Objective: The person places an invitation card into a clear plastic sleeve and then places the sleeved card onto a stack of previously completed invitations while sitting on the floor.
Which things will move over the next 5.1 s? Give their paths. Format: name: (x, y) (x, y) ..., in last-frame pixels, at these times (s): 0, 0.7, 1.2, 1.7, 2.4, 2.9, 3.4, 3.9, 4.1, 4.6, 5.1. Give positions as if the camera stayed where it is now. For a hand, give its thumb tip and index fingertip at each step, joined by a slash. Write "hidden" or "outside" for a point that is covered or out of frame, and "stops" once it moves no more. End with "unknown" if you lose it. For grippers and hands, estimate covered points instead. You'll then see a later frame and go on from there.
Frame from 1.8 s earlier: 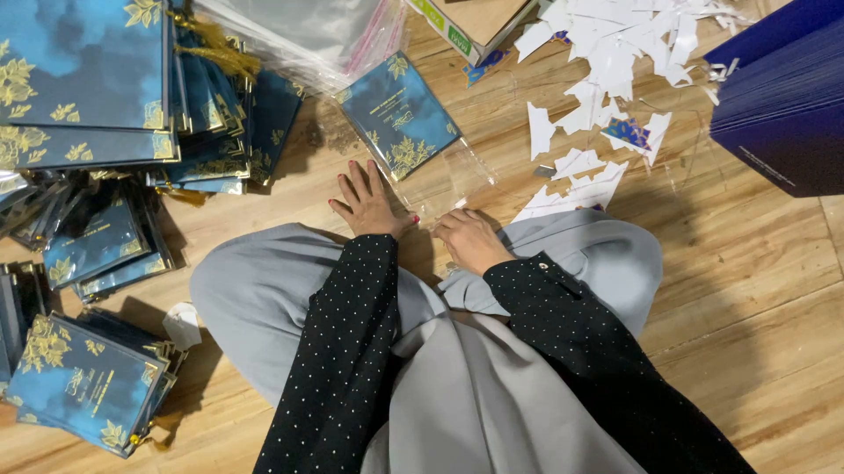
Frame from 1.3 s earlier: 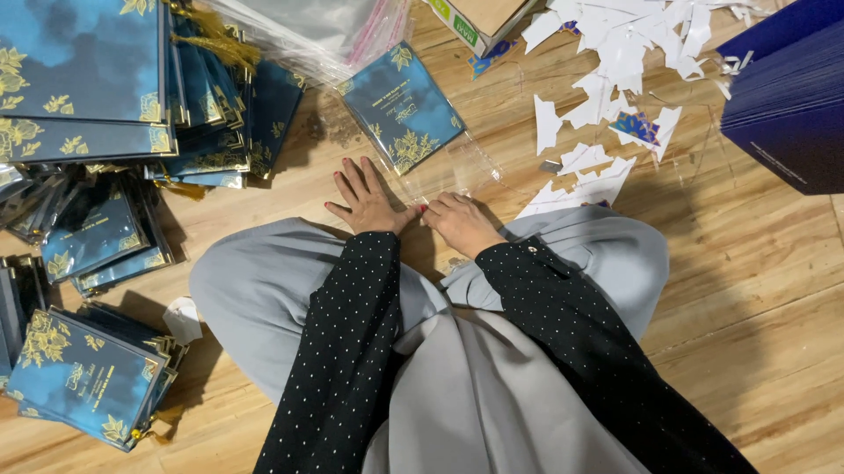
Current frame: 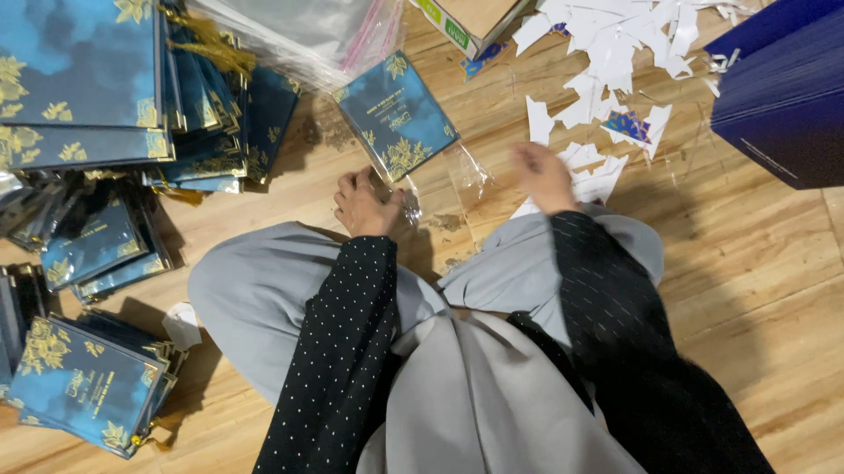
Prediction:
blue invitation card in clear sleeve: (396, 116) (394, 108) (437, 155) (459, 224) (457, 227) (459, 230) (462, 241) stops
left hand: (401, 194)/(370, 170) (379, 177)/(374, 179) (392, 167)/(384, 170) (419, 195)/(416, 184) (410, 177)/(405, 175) (402, 178)/(399, 184) (406, 186)/(410, 199) (400, 213)/(387, 195) (403, 222)/(401, 199) (407, 236)/(417, 221) (404, 259)/(408, 257)
right hand: (513, 157)/(512, 150) (477, 140)/(475, 133) (444, 161)/(445, 138) (496, 176)/(490, 174) (516, 163)/(515, 167) (522, 161)/(518, 174) (516, 176)/(515, 182) (510, 202)/(517, 183) (512, 205)/(512, 186) (511, 210)/(508, 191) (505, 209)/(504, 196)

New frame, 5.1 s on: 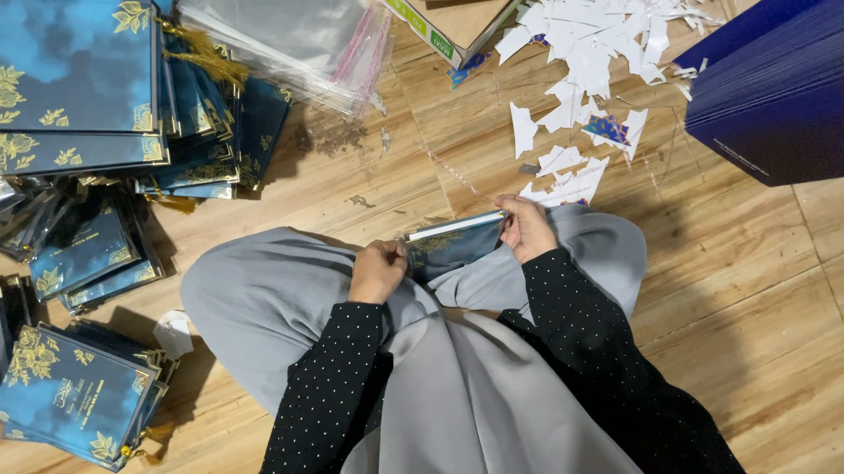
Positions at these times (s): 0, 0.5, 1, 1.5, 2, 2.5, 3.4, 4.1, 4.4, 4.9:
blue invitation card in clear sleeve: (456, 242) (448, 235) (441, 187) (395, 165) outside outside outside stops
blue invitation card with gold tassel: hidden hidden hidden hidden hidden hidden (331, 120) (433, 200) (436, 185) (471, 185)
clear plastic sleeve: hidden hidden hidden hidden hidden hidden hidden (300, 18) (305, 17) (357, 101)
left hand: (399, 261)/(403, 259) (421, 264)/(403, 250) (403, 204)/(362, 184) (372, 201)/(376, 190) outside outside (296, 154)/(255, 124) (354, 64)/(312, 30) (333, 46)/(321, 49) (404, 148)/(394, 121)
right hand: (497, 207)/(495, 196) (493, 225)/(487, 221) (470, 202)/(482, 184) (393, 258)/(379, 229) (450, 239)/(456, 205) (453, 241)/(456, 207) (369, 134)/(377, 140) (460, 198)/(469, 198) (473, 176)/(476, 165) (388, 190)/(409, 141)

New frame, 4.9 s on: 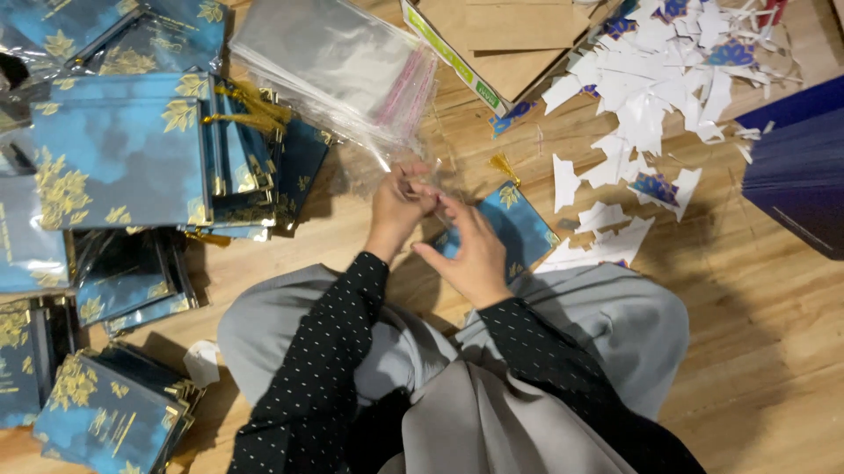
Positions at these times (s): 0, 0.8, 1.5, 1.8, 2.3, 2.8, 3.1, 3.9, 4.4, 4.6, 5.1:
blue invitation card with gold tassel: (505, 234) (505, 234) (505, 234) (505, 234) (505, 234) (487, 239) (475, 260) (518, 243) (522, 219) (526, 233) (488, 280)
clear plastic sleeve: (389, 151) (420, 256) (381, 245) (388, 243) (368, 231) (366, 230) (370, 233) (410, 177) (393, 194) (401, 233) (401, 233)
left hand: (435, 200)/(426, 170) (452, 241)/(428, 222) (439, 245)/(437, 250) (438, 252)/(434, 241) (409, 222)/(412, 216) (415, 245)/(415, 206) (407, 253)/(415, 214) (426, 222)/(430, 221) (418, 218)/(415, 225) (461, 233)/(481, 230) (468, 285)/(468, 267)
right hand: (415, 249)/(441, 201) (473, 242)/(474, 234) (459, 251)/(461, 244) (468, 241)/(467, 243) (471, 231)/(483, 221) (496, 231)/(530, 207) (499, 244)/(518, 228) (557, 216)/(559, 213) (544, 249)/(569, 232) (537, 268)/(529, 257) (516, 266)/(535, 219)

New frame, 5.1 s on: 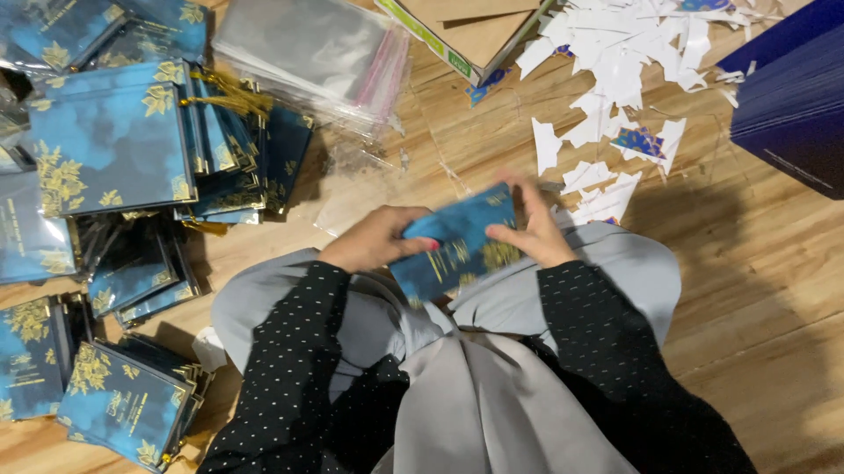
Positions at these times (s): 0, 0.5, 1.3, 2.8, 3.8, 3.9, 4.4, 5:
blue invitation card with gold tassel: (456, 244) (480, 201) (481, 279) (517, 214) (482, 253) (482, 251) (487, 232) (490, 232)
clear plastic sleeve: (367, 195) (367, 195) (367, 195) (367, 223) (363, 186) (369, 183) (359, 198) (347, 207)
left hand: (434, 247)/(435, 232) (402, 204)/(379, 173) (437, 254)/(441, 255) (454, 248)/(421, 234) (404, 212)/(405, 206) (404, 214)/(408, 208) (400, 220)/(407, 212) (409, 222)/(410, 209)
right hand: (481, 227)/(497, 179) (524, 194)/(523, 182) (528, 267)/(506, 257) (571, 208)/(559, 189) (528, 231)/(518, 228) (528, 231)/(517, 226) (533, 221)/(522, 213) (532, 225)/(519, 216)

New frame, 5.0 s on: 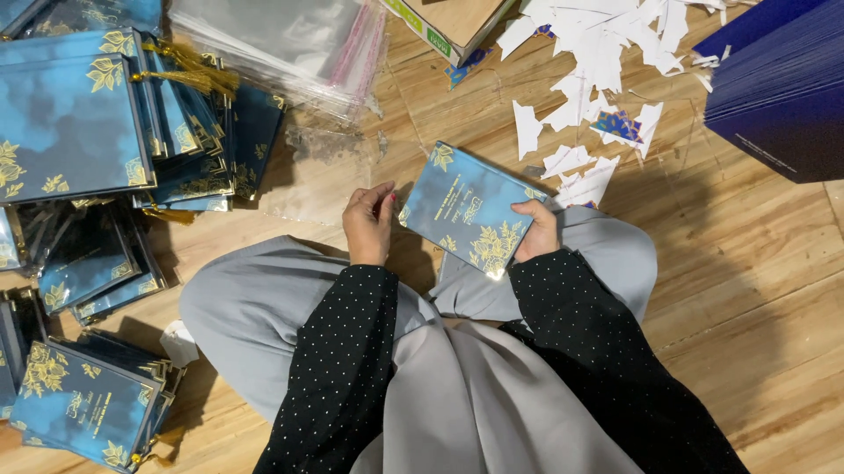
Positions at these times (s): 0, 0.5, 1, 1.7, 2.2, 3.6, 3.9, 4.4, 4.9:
blue invitation card with gold tassel: (475, 209) (470, 214) (472, 216) (474, 210) (467, 220) (460, 230) stops
clear plastic sleeve: (327, 180) (332, 193) (333, 192) (340, 195) (331, 203) (329, 201) stops
left hand: (392, 198)/(393, 185) (399, 205)/(399, 189) (413, 218)/(409, 212) (414, 211)/(410, 214) (406, 184)/(406, 159) (390, 169)/(401, 168) (394, 175)/(402, 160) (395, 169)/(404, 153) (402, 176)/(406, 159)
right hand: (516, 203)/(504, 194) (508, 203)/(496, 196) (502, 205)/(491, 199) (507, 200)/(497, 193) (499, 208)/(492, 202) (501, 220)/(490, 208) stops

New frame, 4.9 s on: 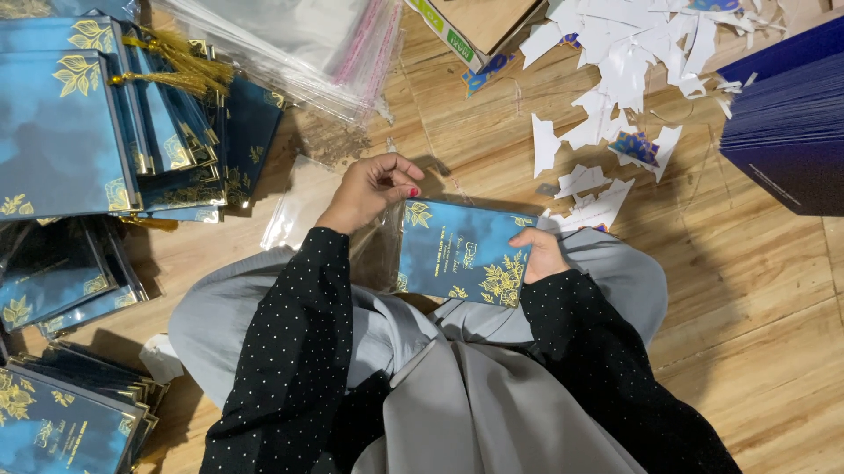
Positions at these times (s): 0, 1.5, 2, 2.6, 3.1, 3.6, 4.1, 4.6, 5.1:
clear plastic sleeve: (332, 224) (337, 221) (337, 228) (336, 230) (335, 239) (337, 236) (339, 242) (343, 249) (355, 223)
left hand: (415, 194)/(420, 175) (397, 212)/(417, 174) (401, 201)/(404, 177) (406, 199)/(414, 182) (381, 233)/(386, 222) (388, 216)/(396, 216) (395, 228)/(401, 222) (408, 229)/(412, 223) (427, 195)/(439, 185)

